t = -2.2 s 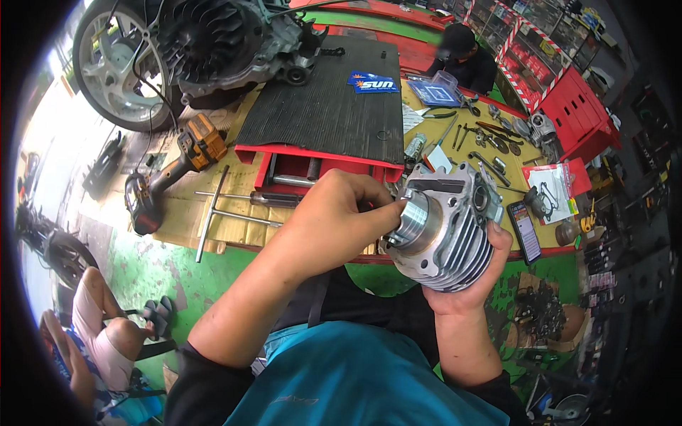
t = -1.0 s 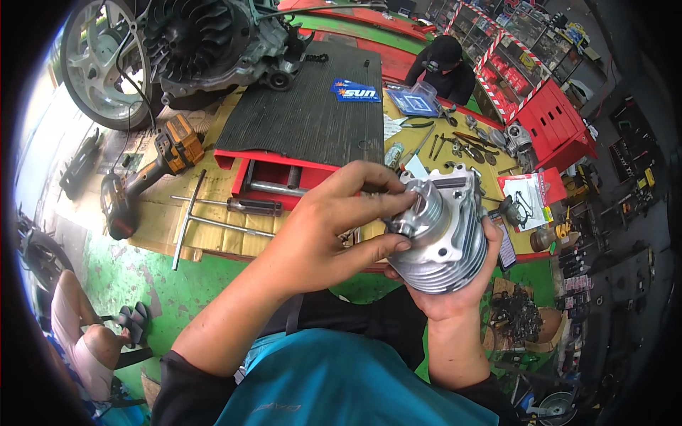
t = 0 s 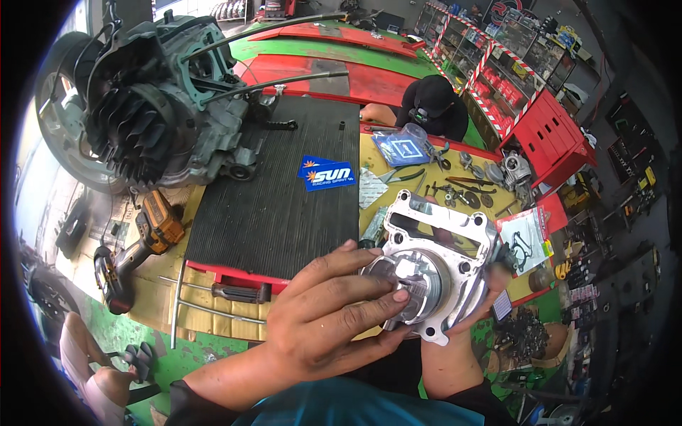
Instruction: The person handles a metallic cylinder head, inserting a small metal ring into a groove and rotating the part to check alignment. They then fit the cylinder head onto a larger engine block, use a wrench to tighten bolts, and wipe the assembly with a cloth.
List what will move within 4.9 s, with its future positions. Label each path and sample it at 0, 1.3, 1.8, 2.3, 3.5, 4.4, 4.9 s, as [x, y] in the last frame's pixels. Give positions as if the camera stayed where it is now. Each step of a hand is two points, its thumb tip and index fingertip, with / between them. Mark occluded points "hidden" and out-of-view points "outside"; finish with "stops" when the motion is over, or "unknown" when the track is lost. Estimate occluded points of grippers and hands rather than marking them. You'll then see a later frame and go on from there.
finned metal cylinder with piston: [435, 271] [435, 81] [403, 65] [401, 68] [395, 60] [347, 56] [348, 56]
left hand: [399, 329]/[404, 294] [368, 157]/[334, 126] [345, 137]/[300, 131] [339, 125]/[292, 124] [339, 106]/[317, 109] [260, 96]/[250, 118] [262, 85]/[268, 95]
right hand: [505, 266]/[440, 202] [464, 54]/[430, 66] [428, 28]/[394, 50] [424, 23]/[393, 55] [413, 12]/[381, 45] [359, 10]/[333, 50] [353, 5]/[329, 53]

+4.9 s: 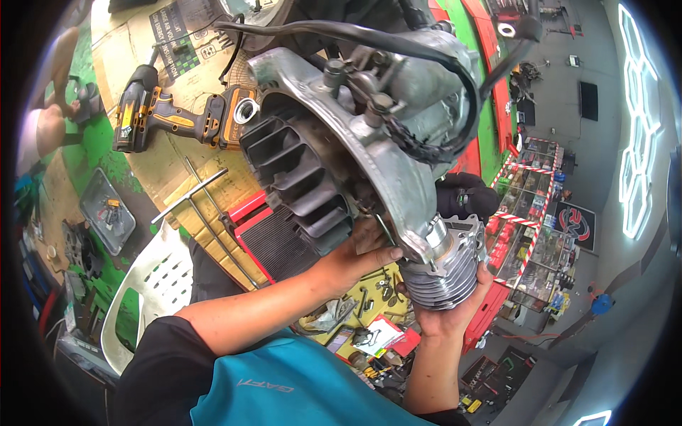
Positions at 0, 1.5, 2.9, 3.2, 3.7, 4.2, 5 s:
finned metal cylinder with piston: [443, 266] [452, 269] [451, 270] [452, 270] [453, 271] [424, 257] [428, 259]
left hand: [401, 253]/[401, 210] [421, 262]/[427, 230] [403, 267]/[407, 228] [401, 262]/[406, 220] [403, 261]/[407, 217] [408, 265]/[413, 216] [418, 263]/[418, 218]
right hand: [486, 264]/[449, 237] [494, 259]/[455, 236] [483, 266]/[452, 238] [482, 265]/[451, 237] [481, 266]/[450, 238] [412, 267]/[442, 205] [407, 268]/[435, 212]

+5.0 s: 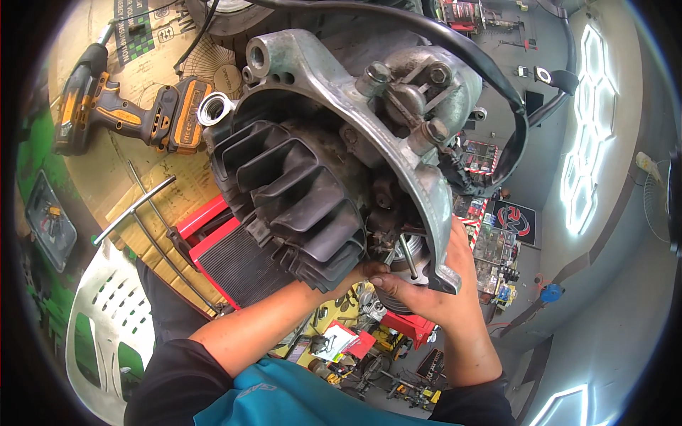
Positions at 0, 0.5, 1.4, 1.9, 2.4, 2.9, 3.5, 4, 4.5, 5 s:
finned metal cylinder with piston: [406, 273] [413, 275] [416, 278] [413, 272] [407, 276] [415, 281] [417, 271] [372, 220] [362, 203] [368, 208]
left hand: [389, 275]/[384, 228] [392, 269]/[397, 245] [390, 278]/[396, 254] [388, 273]/[379, 240] [385, 275]/[385, 252] [386, 270]/[392, 249] [387, 265]/[388, 215] [333, 218]/[344, 177] [341, 217]/[345, 162] [344, 199]/[358, 183]
right hand: [384, 282]/[411, 225] [398, 301]/[426, 246] [396, 297]/[430, 236] [388, 292]/[426, 230] [394, 280]/[421, 228] [402, 272]/[428, 224] [476, 299]/[495, 241] [384, 324]/[380, 320] [316, 308]/[316, 306] [264, 327]/[262, 324]

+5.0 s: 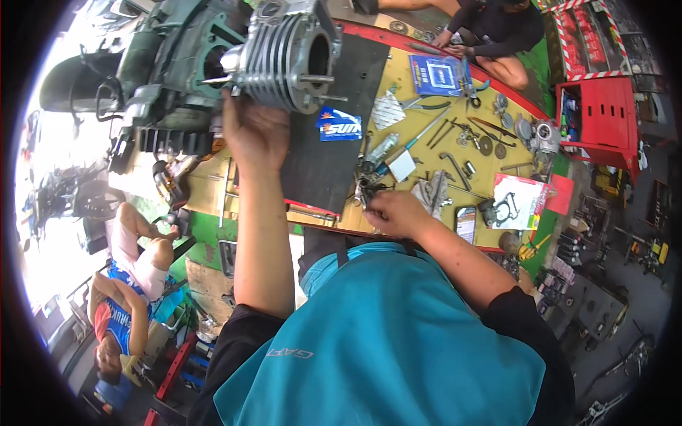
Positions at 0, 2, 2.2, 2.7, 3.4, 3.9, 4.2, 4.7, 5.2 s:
finned metal cylinder with piston: [282, 59] [360, 38] [378, 30] hidden hidden hidden hidden hidden hidden
T-handle socket wrench: [232, 195] [315, 189] [312, 180] [339, 177] [353, 194] [352, 176] [356, 147] [372, 165] [382, 186]
left hand: [221, 91]/[246, 64] [259, 91]/[279, 67] [274, 76]/[298, 43] unknown
right hand: [369, 213]/[373, 211] [441, 212]/[458, 210] [448, 201]/[474, 201] [480, 193]/[491, 196] [477, 194]/[495, 196] [470, 194]/[490, 194] [477, 178]/[495, 180] [480, 191]/[502, 192] [482, 189]/[505, 186]

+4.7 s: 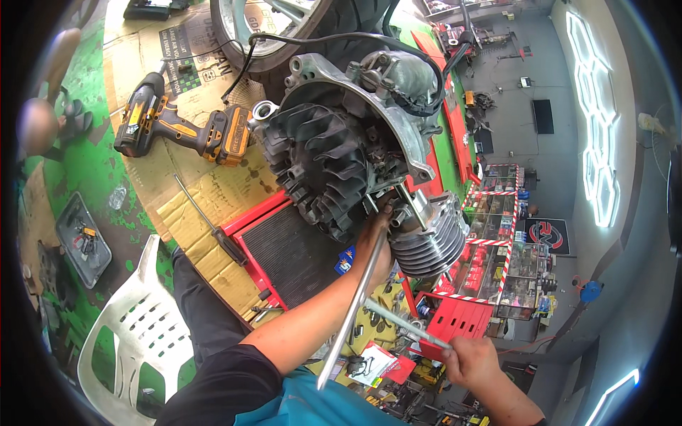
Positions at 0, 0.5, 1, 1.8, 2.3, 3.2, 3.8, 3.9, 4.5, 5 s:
finned metal cylinder with piston: hidden hidden hidden [429, 235] [431, 233] [409, 214] [427, 227] stops
T-handle socket wrench: [390, 317] [382, 332] [392, 314] [399, 298] [396, 375] [362, 308] [369, 311] stops
grey cloth rag: [324, 339] [324, 339] [324, 339] [324, 339] [324, 339] [324, 339] [319, 337] [316, 334] [348, 329] [353, 334]
right hand: [444, 352]/[456, 355] [444, 352]/[457, 353] [446, 345]/[457, 346] [446, 343]/[457, 345] [414, 391]/[418, 390] [351, 336]/[346, 342] [323, 334]/[329, 336] [322, 335]/[325, 337] [321, 341]/[330, 333] [345, 334]/[343, 329]

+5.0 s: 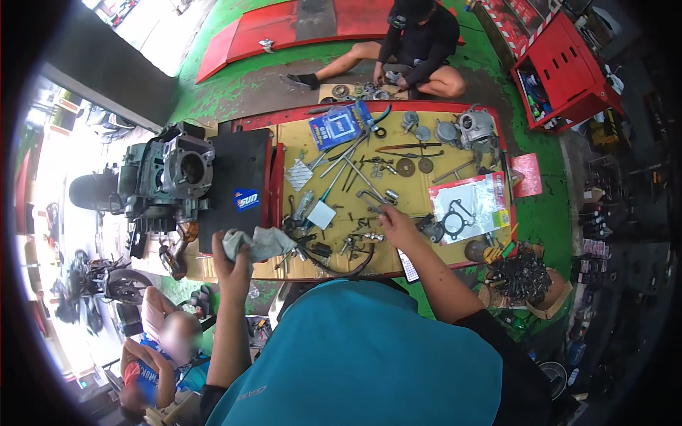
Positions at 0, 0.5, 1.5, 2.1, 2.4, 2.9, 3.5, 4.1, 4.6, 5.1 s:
grey cloth rag: [259, 244] [237, 262] [235, 245] [206, 228] [167, 210] [160, 209] [168, 207] [165, 197] [167, 208] [169, 207]
left hand: [243, 245]/[232, 233] [203, 257]/[204, 244] [224, 243]/[204, 226] [198, 240]/[188, 214] [149, 246]/[146, 217] [144, 189]/[149, 179] [164, 184]/[166, 177] [158, 174]/[165, 166] [155, 185]/[162, 178] [164, 180]/[165, 172]
right hand: [380, 215]/[381, 212] [419, 191]/[416, 189] [246, 253]/[248, 237] [220, 231]/[223, 223] [189, 227]/[191, 203] [171, 226]/[174, 191] [169, 227]/[168, 194] [175, 222]/[181, 194] [171, 230]/[173, 193] [167, 226]/[173, 193]

